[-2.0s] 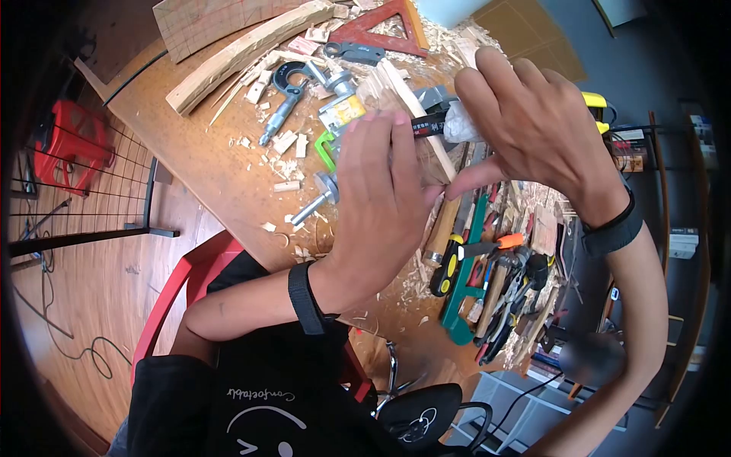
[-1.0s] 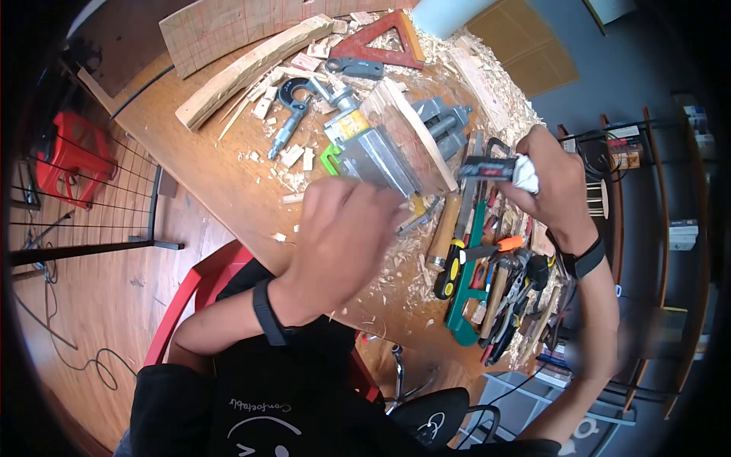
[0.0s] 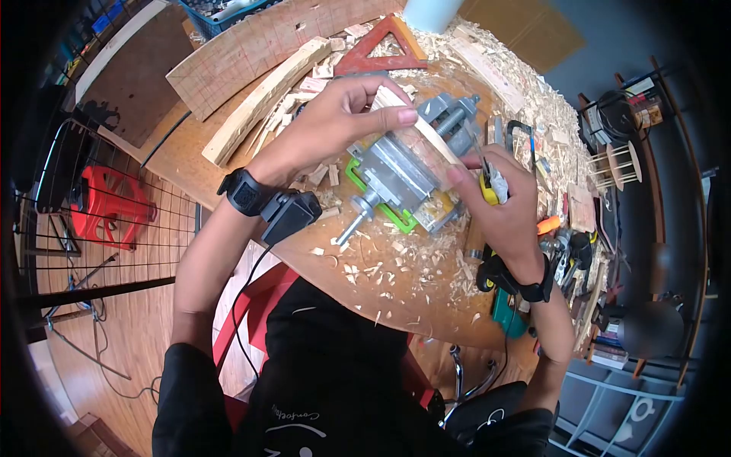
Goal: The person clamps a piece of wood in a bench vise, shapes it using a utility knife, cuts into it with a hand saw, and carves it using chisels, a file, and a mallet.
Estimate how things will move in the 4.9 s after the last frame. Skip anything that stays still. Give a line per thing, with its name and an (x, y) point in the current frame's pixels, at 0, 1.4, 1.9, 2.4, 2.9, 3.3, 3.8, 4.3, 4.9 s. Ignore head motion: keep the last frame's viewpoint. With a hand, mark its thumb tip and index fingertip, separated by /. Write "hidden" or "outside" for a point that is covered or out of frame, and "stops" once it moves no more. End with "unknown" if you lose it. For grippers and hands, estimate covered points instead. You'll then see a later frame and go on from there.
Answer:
yellow and black utility knife: (489, 190) (537, 247) (534, 249) (531, 246) (531, 247) (527, 251) (535, 240) stops
wooden-handled chisel: (476, 217) (476, 217) (476, 217) (476, 217) (476, 217) (476, 217) (476, 217) (489, 191) (563, 199)
left hand: (410, 123)/(410, 119) (403, 104)/(407, 106) (399, 107)/(408, 87) (408, 134)/(403, 88) (450, 184)/(464, 168) (450, 184)/(463, 172) (448, 178)/(462, 169) (420, 148)/(436, 130) (421, 151)/(437, 136)
right hand: (447, 179)/(460, 166) (518, 224)/(517, 232) (520, 230)/(521, 229) (520, 230)/(538, 233) (513, 228)/(536, 231) (521, 225)/(538, 230) (486, 238)/(500, 241) (473, 225)/(486, 234) (559, 235)/(532, 235)

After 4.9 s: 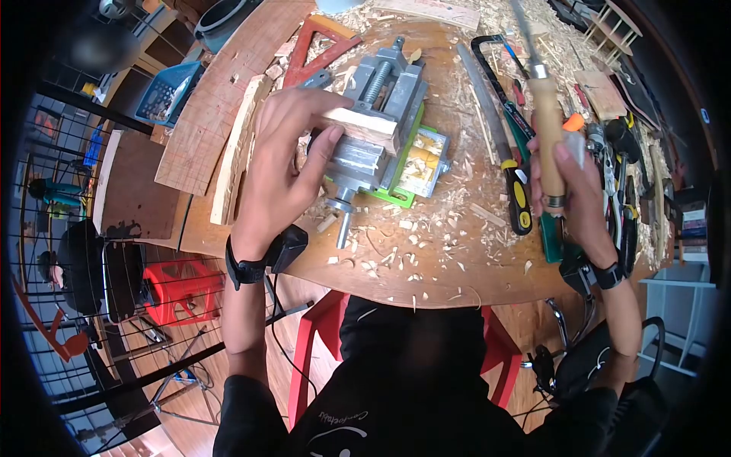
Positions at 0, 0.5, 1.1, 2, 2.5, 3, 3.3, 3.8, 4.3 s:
wooden-handled chisel: (541, 87) (506, 185) (497, 220) (503, 214) (509, 197) (508, 191) (510, 194) (498, 171) (464, 125)
left hand: (333, 133)/(341, 109) (385, 181)/(349, 94) (404, 169)/(349, 106) (386, 148)/(367, 123) (395, 153)/(392, 127) (389, 151)/(387, 126) (389, 150)/(387, 126) (391, 149)/(385, 130) (402, 128)/(375, 103)
right hand: (562, 134)/(535, 149) (542, 234)/(542, 250) (534, 270)/(524, 252) (540, 261)/(536, 237) (556, 235)/(549, 221) (560, 224)/(556, 231) (558, 236)/(555, 240) (520, 222)/(528, 229) (488, 172)/(500, 179)

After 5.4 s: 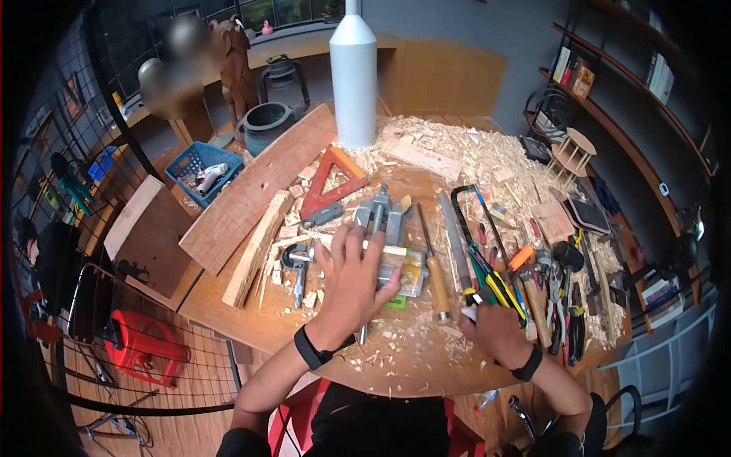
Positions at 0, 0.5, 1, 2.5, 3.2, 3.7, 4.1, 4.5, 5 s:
yellow and black utility knife: (497, 284) (497, 284) (492, 284) (444, 275) stops
orange-handled flat file: (509, 270) (509, 270) (509, 270) (504, 270) (503, 271) (515, 276) (517, 239) (514, 237) (510, 233)
right hand: (463, 321)/(481, 323) (462, 310)/(474, 309) (492, 304)/(512, 303) (520, 268)/(519, 259) (523, 270)/(519, 252) (529, 284)/(534, 259) (520, 254)/(537, 255) (515, 250)/(533, 252) (507, 237)/(522, 240)

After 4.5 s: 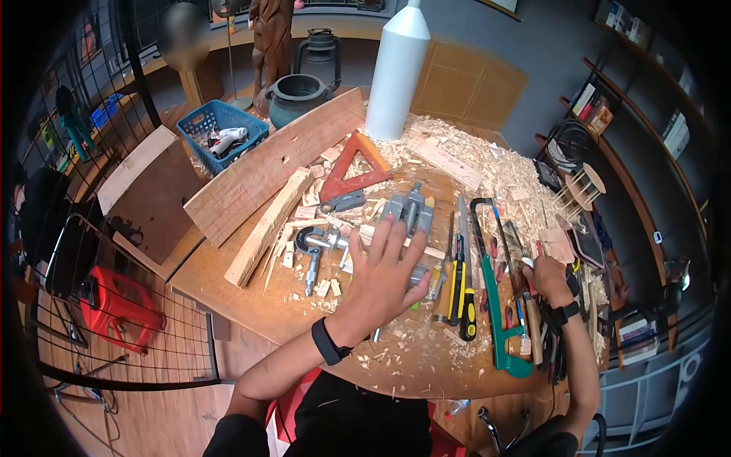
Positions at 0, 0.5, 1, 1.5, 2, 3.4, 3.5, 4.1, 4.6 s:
green hacksaw: (492, 288) (492, 288) (492, 288) (496, 293) (496, 293) (509, 275) (494, 277) (499, 277) (502, 283)
left hand: (422, 276)/(420, 234) (422, 277)/(420, 234) (421, 274)/(422, 231) (419, 272)/(420, 231) (420, 278)/(419, 230) (413, 285)/(388, 212) (401, 282)/(370, 217) (400, 281)/(383, 228) (406, 286)/(384, 224)
right hand: (523, 268)/(537, 273) (515, 254)/(528, 260) (509, 345)/(515, 334) (495, 353)/(516, 342) (488, 371)/(509, 351) (522, 356)/(510, 377) (510, 358)/(499, 379) (509, 357)/(503, 377) (511, 361)/(505, 382)

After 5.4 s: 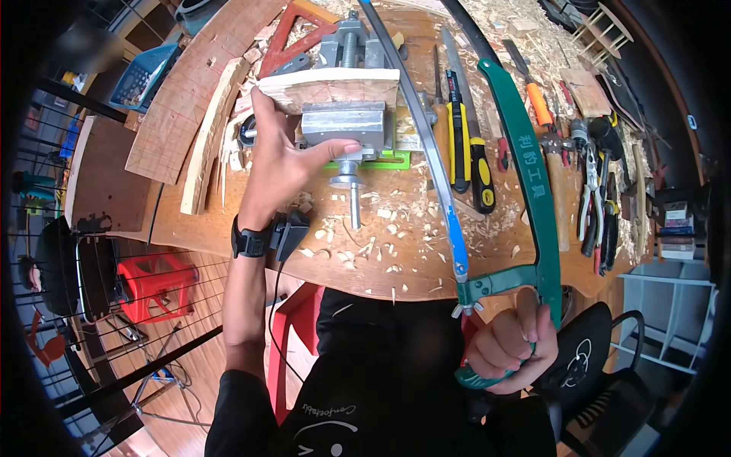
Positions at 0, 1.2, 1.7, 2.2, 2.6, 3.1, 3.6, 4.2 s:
green hacksaw: (520, 131) (493, 95) (492, 97) (513, 148) (517, 146) (531, 148) (487, 75) (468, 53)
left hand: (358, 146)/(295, 77) (352, 130)/(322, 89) (350, 130)/(317, 89) (347, 131)/(318, 85) (345, 135)/(324, 67) (341, 137)/(321, 71) (342, 139)/(318, 71) (353, 134)/(312, 73)
right hand: (550, 302)/(533, 336) (513, 214)/(505, 262) (513, 215)/(504, 264) (523, 308)/(507, 345) (534, 296)/(523, 333) (551, 309)/(537, 346) (525, 212)/(518, 261) (507, 149)/(508, 200)

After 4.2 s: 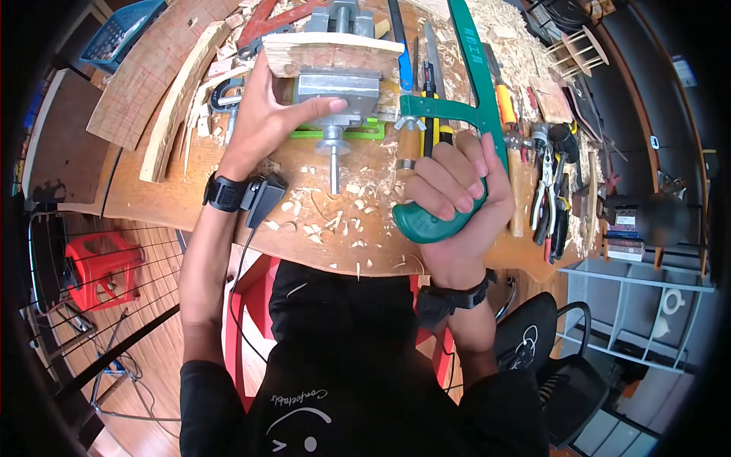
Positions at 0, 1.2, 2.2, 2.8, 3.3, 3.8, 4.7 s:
green hacksaw: (473, 51) (476, 51) (469, 56) (478, 64) (485, 64) (494, 113) (491, 70)
left hand: (343, 106)/(309, 42) (340, 105)/(314, 38) (342, 102)/(312, 47) (347, 105)/(317, 43) (349, 101)/(325, 48) (355, 99)/(328, 45) (348, 103)/(332, 44)
right hand: (490, 137)/(490, 180) (494, 132)/(492, 175) (491, 141)/(493, 184) (492, 150)/(492, 193) (499, 139)/(495, 179) (500, 217)/(494, 263) (499, 149)/(493, 192)

